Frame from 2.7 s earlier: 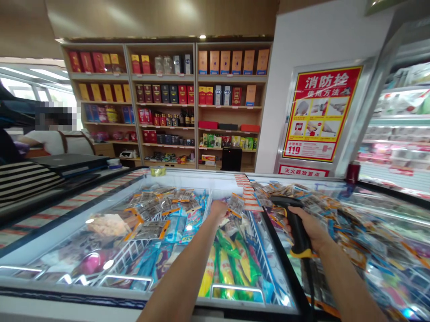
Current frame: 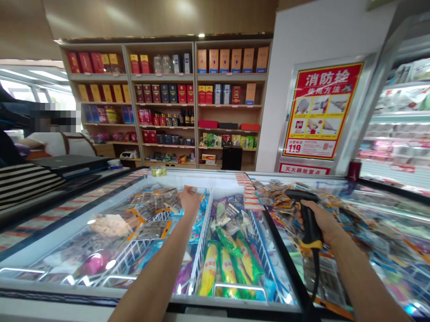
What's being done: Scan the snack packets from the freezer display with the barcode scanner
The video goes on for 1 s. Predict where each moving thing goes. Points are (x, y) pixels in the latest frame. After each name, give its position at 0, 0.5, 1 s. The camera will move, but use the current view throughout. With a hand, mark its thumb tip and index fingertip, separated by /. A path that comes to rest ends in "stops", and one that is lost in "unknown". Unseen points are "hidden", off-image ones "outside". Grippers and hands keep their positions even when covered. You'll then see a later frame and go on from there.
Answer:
black and yellow barcode scanner: (308, 217) (315, 222) (298, 220)
left hand: (195, 194)/(192, 189) (259, 200)/(258, 199) unknown
right hand: (298, 203)/(300, 207) (306, 207)/(307, 215) (289, 206)/(289, 214)

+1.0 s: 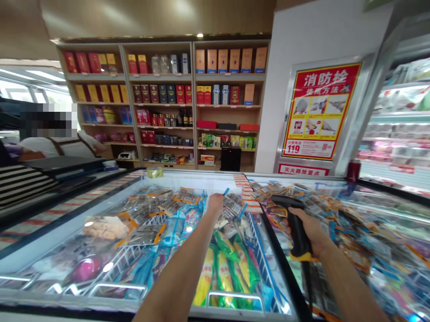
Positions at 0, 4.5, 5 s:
black and yellow barcode scanner: (296, 224) (294, 218) (261, 222)
right hand: (287, 209)/(287, 217) (286, 202)/(288, 210) (255, 206)/(254, 214)

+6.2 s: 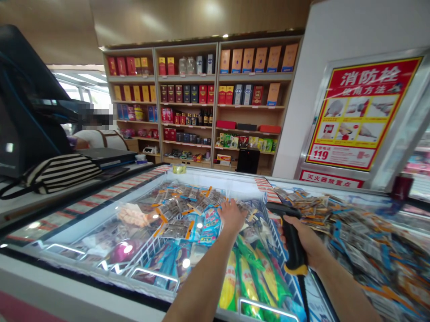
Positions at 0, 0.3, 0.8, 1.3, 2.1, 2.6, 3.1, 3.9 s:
black and yellow barcode scanner: (290, 235) (292, 237) (283, 247) (282, 247) (284, 247) (284, 246) (279, 233) (283, 240)
clear snack packet with brown contents: (242, 210) (237, 203) (229, 194) stops
left hand: (244, 209)/(234, 201) (235, 208)/(232, 190) (225, 200)/(219, 184) (226, 199)/(219, 184) (224, 200)/(227, 188) (224, 200)/(226, 188) (228, 199)/(221, 185) (230, 205)/(223, 184)
right hand: (282, 218)/(281, 224) (282, 220)/(281, 226) (270, 229)/(271, 239) (272, 227)/(273, 239) (273, 227)/(273, 236) (273, 226)/(274, 237) (269, 217)/(268, 224) (271, 220)/(272, 229)

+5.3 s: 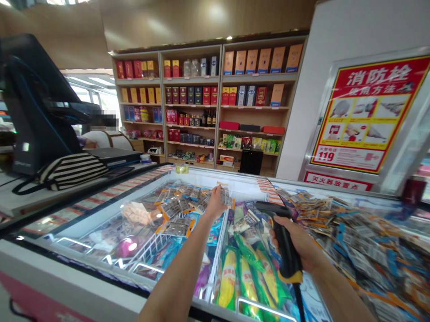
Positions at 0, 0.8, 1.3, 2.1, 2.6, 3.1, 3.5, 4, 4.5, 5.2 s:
black and yellow barcode scanner: (283, 238) (285, 231) (237, 209) (214, 213) (220, 208) (202, 209) (202, 215) (209, 229) (213, 235) (215, 236)
clear snack packet with brown contents: (223, 195) (214, 195) hidden hidden hidden hidden hidden hidden hidden hidden
clear snack packet with orange edges: hidden hidden hidden hidden (326, 241) (274, 204) (271, 201) stops
left hand: (224, 207)/(220, 185) (221, 196)/(221, 190) (237, 196)/(244, 200) (218, 201)/(223, 204) (225, 199)/(231, 200) (208, 197)/(212, 205) (209, 201)/(213, 214) (221, 215)/(221, 228) (226, 220)/(228, 235) (228, 220)/(229, 234)
right hand: (272, 218)/(271, 225) (274, 221)/(275, 226) (234, 194)/(230, 202) (340, 281)/(345, 260) (325, 235)/(334, 243) (278, 203)/(277, 199) (265, 207)/(265, 206) (275, 201)/(269, 198) (276, 199)/(266, 197) (279, 199)/(267, 196)

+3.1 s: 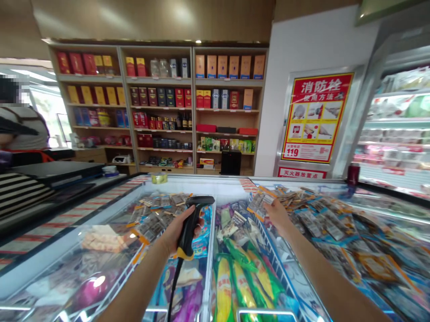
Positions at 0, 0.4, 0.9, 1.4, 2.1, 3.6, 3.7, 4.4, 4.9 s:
black and yellow barcode scanner: (190, 224) (191, 230) (201, 245) (207, 252) (208, 252) (212, 228) (209, 227) (199, 219) (152, 215)
clear snack packet with orange edges: (261, 203) (257, 201) (256, 204) (255, 205) (256, 204) (261, 203) (261, 203) (262, 205) (235, 209)
left hand: (195, 208)/(201, 217) (197, 213)/(203, 226) (212, 227)/(214, 240) (219, 232)/(222, 247) (221, 231)/(223, 245) (221, 212)/(224, 226) (221, 209)/(224, 224) (210, 203)/(213, 216) (164, 199)/(167, 209)
right hand: (264, 202)/(262, 199) (253, 208)/(252, 207) (261, 201)/(254, 198) (262, 199)/(252, 197) (264, 198)/(253, 196) (270, 196)/(258, 195) (270, 195)/(258, 194) (267, 199)/(257, 199) (233, 207)/(232, 206)

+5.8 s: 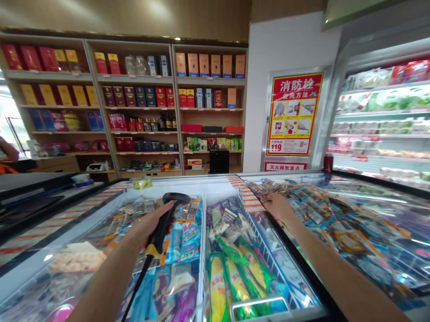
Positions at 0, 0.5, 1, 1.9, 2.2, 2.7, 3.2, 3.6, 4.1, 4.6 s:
black and yellow barcode scanner: (165, 222) (170, 225) (179, 231) (194, 247) (194, 248) (210, 233) (209, 235) stops
clear snack packet with orange edges: hidden hidden (245, 217) (257, 200) (257, 199) (261, 196) stops
left hand: (175, 203)/(175, 214) (179, 207)/(181, 217) (189, 211)/(192, 223) (205, 225)/(209, 240) (205, 226)/(209, 242) (224, 214)/(227, 228) (222, 216)/(225, 230) stops
right hand: (263, 203)/(265, 201) (259, 213)/(258, 214) (248, 219)/(252, 217) (260, 198)/(256, 196) (262, 195)/(258, 197) (265, 194)/(262, 195) stops

